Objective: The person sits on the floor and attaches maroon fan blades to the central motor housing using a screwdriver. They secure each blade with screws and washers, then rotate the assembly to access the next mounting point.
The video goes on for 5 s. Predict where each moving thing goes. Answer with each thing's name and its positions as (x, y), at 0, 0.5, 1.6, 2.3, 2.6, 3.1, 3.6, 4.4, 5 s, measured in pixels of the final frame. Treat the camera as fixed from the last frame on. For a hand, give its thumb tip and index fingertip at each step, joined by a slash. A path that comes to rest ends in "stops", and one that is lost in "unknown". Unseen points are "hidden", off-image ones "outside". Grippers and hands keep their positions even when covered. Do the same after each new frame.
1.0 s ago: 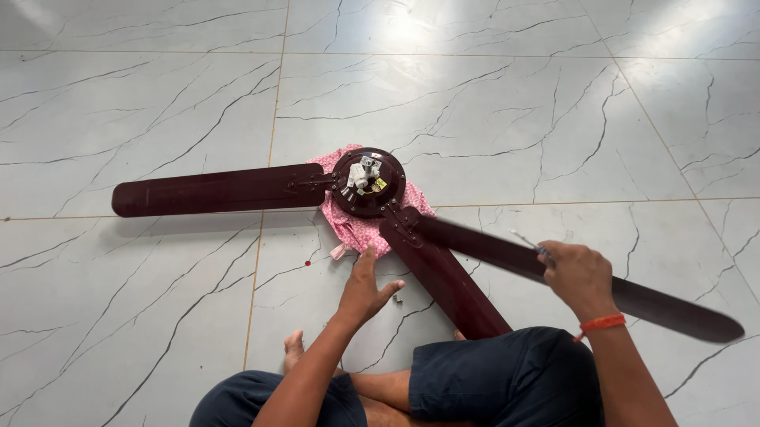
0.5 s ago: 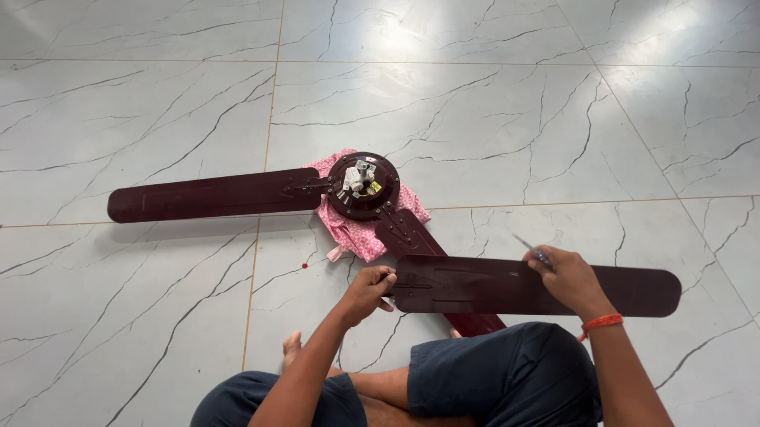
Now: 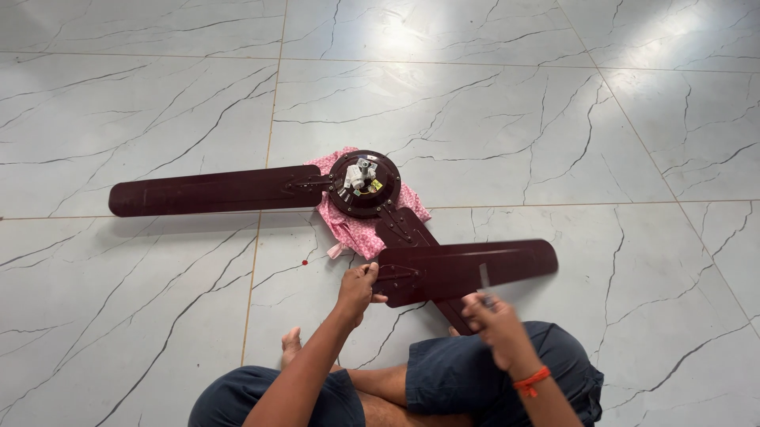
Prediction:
maroon fan blade: (463, 270) (441, 229) (430, 123) (424, 120) (424, 119) (417, 115) stops
screwdriver: (487, 294) (429, 284) (429, 166) (423, 159) (420, 157) (424, 191) (389, 296) (389, 276) (396, 292)
left hand: (375, 262)/(387, 274) (385, 272)/(393, 271) (400, 280)/(395, 281) (406, 281)/(400, 283) (406, 279)/(401, 281) (372, 259)/(369, 261) (363, 257)/(359, 259) (381, 283)/(383, 283) (384, 297)/(384, 294)
right hand: (471, 297)/(468, 303) (415, 285)/(413, 289) (413, 172)/(417, 171) (408, 163)/(412, 168) (407, 163)/(411, 168) (412, 189)/(419, 201) (385, 303)/(388, 297) (387, 286)/(388, 289) (389, 299)/(391, 296)

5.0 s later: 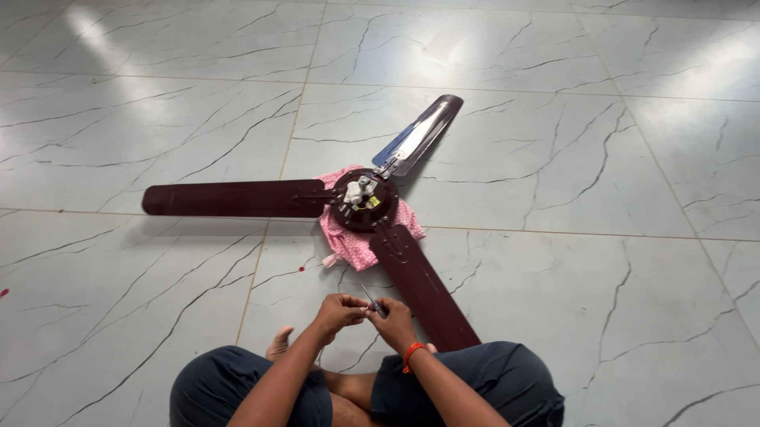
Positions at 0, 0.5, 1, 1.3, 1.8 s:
screwdriver: (375, 305) (388, 309) (388, 301) (390, 295) (347, 286)
small metal screw with washer: (366, 310) (375, 309) (376, 288) (381, 281) hidden
left hand: (365, 310)/(366, 307) (374, 311)/(376, 306) (378, 289)/(382, 288) (385, 291)/(394, 290) (335, 257)/(348, 259)
right hand: (368, 311)/(371, 309) (375, 312)/(378, 310) (379, 297)/(382, 294) (383, 293)/(387, 288) (396, 243)/(399, 243)

